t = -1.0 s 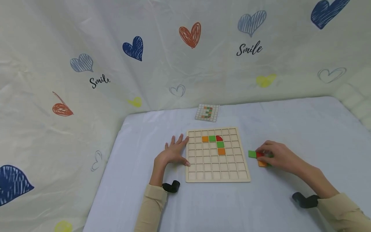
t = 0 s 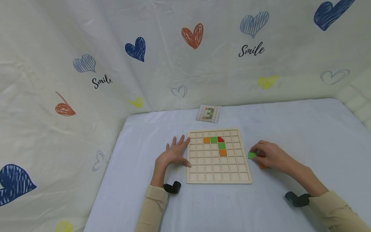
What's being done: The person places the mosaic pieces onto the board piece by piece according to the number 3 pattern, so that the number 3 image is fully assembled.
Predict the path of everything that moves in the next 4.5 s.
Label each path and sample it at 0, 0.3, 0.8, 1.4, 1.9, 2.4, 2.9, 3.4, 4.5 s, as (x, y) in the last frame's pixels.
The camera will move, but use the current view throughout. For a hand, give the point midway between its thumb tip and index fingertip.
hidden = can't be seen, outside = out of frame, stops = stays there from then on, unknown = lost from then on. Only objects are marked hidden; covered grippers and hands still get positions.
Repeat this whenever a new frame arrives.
green square tile: (252, 156) (252, 156) (250, 154) (245, 151) (232, 150) (222, 150) (216, 152) stops
right hand: (257, 158) (257, 157) (255, 154) (251, 152) (239, 151) (228, 151) (221, 153) (221, 154) (250, 155)

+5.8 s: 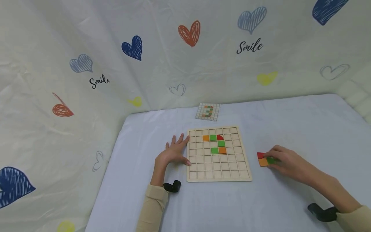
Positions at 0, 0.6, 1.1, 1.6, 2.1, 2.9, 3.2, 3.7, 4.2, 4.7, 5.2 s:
green square tile: (271, 161) (270, 162) (266, 157) (248, 156) (235, 155) (224, 158) stops
right hand: (272, 165) (274, 163) (270, 159) (257, 157) (242, 157) (230, 159) (230, 159) (236, 157) (253, 155) (265, 158) (265, 158)

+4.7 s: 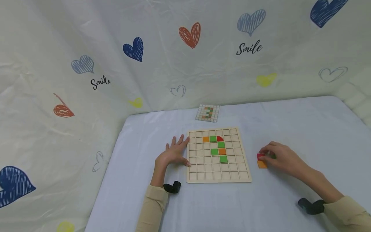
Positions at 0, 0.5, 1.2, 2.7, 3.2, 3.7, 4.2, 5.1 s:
red quarter-circle tile: (260, 157) (261, 155) (252, 156) (226, 165) stops
right hand: (265, 159) (265, 159) (256, 158) (231, 166) (230, 168) (230, 168) (235, 166) (265, 164)

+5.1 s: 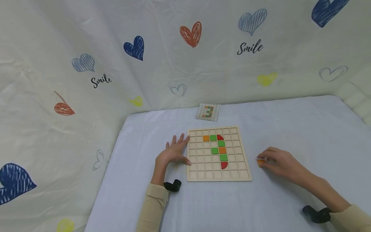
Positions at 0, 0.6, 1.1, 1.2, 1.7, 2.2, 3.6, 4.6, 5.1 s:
green square tile: hidden hidden (276, 155) (276, 156) (272, 156) (262, 155) (222, 163) (216, 166) (216, 166)
right hand: (264, 164) (273, 162) (281, 157) (281, 157) (278, 155) (269, 156) (229, 164) (222, 167) (235, 163)

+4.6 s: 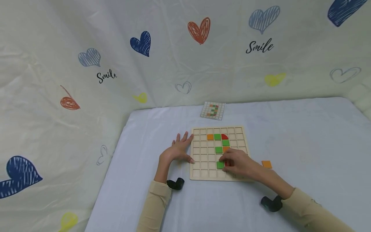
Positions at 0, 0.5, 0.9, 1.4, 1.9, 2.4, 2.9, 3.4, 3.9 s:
orange square tile: (267, 164) (267, 164) (267, 163) (267, 163) (267, 164) (262, 166) (249, 164) (233, 164) (218, 164)
right hand: (227, 166) (241, 163) (256, 164) (267, 165) (269, 166) (267, 164) (255, 164) (239, 166) (225, 166)

